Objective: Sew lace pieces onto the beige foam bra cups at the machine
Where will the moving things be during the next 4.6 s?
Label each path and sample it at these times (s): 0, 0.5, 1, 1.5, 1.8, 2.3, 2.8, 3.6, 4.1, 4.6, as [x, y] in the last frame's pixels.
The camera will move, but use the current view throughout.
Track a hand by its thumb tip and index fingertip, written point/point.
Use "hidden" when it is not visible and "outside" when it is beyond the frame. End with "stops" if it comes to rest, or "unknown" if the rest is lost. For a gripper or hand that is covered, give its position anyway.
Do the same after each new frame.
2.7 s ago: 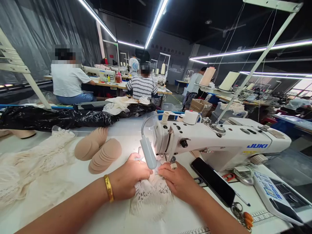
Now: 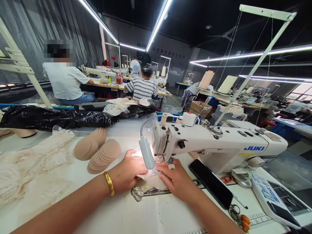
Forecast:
beige foam bra cup with lace: [145, 169] [144, 167] [143, 167] [142, 170] [139, 164] [137, 159] [133, 156] stops
metal tweezers: hidden [169, 170] [170, 171] [170, 176] [170, 176] [170, 176] [169, 176] [184, 184] [186, 177] [186, 177]
right hand: [162, 173]/[157, 172] [166, 167]/[162, 167] [166, 168]/[162, 167] [164, 172]/[159, 172] [159, 182]/[154, 185] [160, 175]/[154, 176] [162, 174]/[158, 174] [188, 180]/[184, 176] outside outside/[121, 232]

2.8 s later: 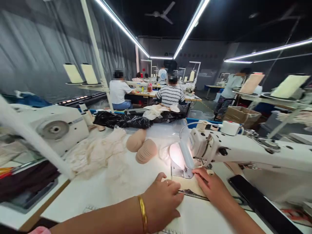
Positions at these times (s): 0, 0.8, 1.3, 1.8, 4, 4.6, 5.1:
cream lace piece: hidden [118, 198] outside [157, 221] outside [159, 165] [163, 164]
beige foam bra cup: hidden hidden hidden hidden outside [165, 175] [174, 172]
metal tweezers: [204, 179] [220, 191] [222, 185] stops
left hand: [179, 213]/[178, 196] [107, 189]/[119, 187] [148, 216]/[157, 206] unknown
right hand: [196, 174]/[191, 174] [225, 189]/[220, 184] [152, 233]/[155, 211] [175, 224]/[169, 204] [188, 206]/[182, 184] [180, 184]/[177, 188] [190, 182]/[182, 184]

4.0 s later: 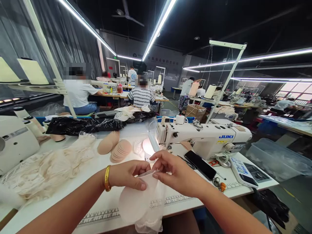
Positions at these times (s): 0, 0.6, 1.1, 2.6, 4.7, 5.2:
cream lace piece: [150, 205] [136, 160] [139, 158] [144, 151] [149, 187] [150, 185]
beige foam bra cup: [136, 201] [141, 166] [149, 162] [153, 159] [157, 190] [157, 187]
left hand: [151, 186]/[147, 177] [142, 175]/[142, 179] [149, 165]/[147, 171] [155, 158]/[156, 162] [145, 176]/[148, 169] [150, 173]/[154, 172]
right hand: [154, 174]/[150, 162] [153, 170]/[152, 174] [161, 165]/[155, 169] [163, 162]/[158, 162] unknown

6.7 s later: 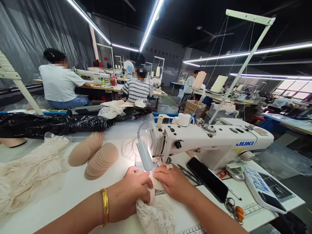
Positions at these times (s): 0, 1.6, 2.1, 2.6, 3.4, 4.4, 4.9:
cream lace piece: [155, 209] [150, 195] [153, 185] [155, 181] [150, 173] stops
beige foam bra cup: [151, 190] [149, 181] [150, 176] [151, 174] [151, 175] [151, 178] [151, 179]
right hand: [160, 177]/[153, 180] [162, 186]/[162, 196] [166, 178]/[158, 180] [167, 171]/[159, 171] [166, 176]/[160, 181] [166, 175]/[152, 167] [166, 170]/[159, 169]

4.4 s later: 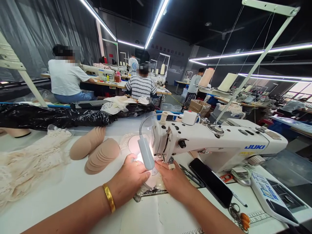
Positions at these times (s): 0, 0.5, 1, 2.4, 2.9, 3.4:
cream lace piece: [149, 172] [150, 173] [150, 174] [140, 157] [133, 164] [129, 161]
beige foam bra cup: [151, 177] [151, 177] [152, 178] [140, 158] [136, 173] [135, 165]
left hand: [141, 172]/[144, 180] [140, 174]/[144, 180] [142, 174]/[146, 181] [141, 164]/[144, 169] [132, 170]/[131, 175] [143, 171]/[144, 179]
right hand: [167, 174]/[152, 166] [167, 169]/[160, 168] [167, 168]/[161, 167] [161, 175]/[154, 175] stops

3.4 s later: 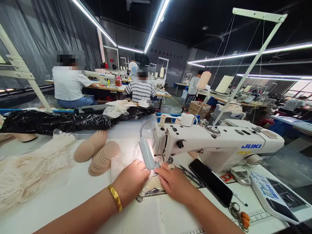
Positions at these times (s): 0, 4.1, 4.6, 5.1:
cream lace piece: hidden outside outside [145, 220]
black thread snips: [192, 176] [195, 183] outside [190, 189]
left hand: [144, 172]/[145, 180] outside outside/[153, 228] [105, 205]/[109, 178]
right hand: [163, 176]/[156, 176] [191, 174]/[187, 179] outside [187, 190]/[186, 183]

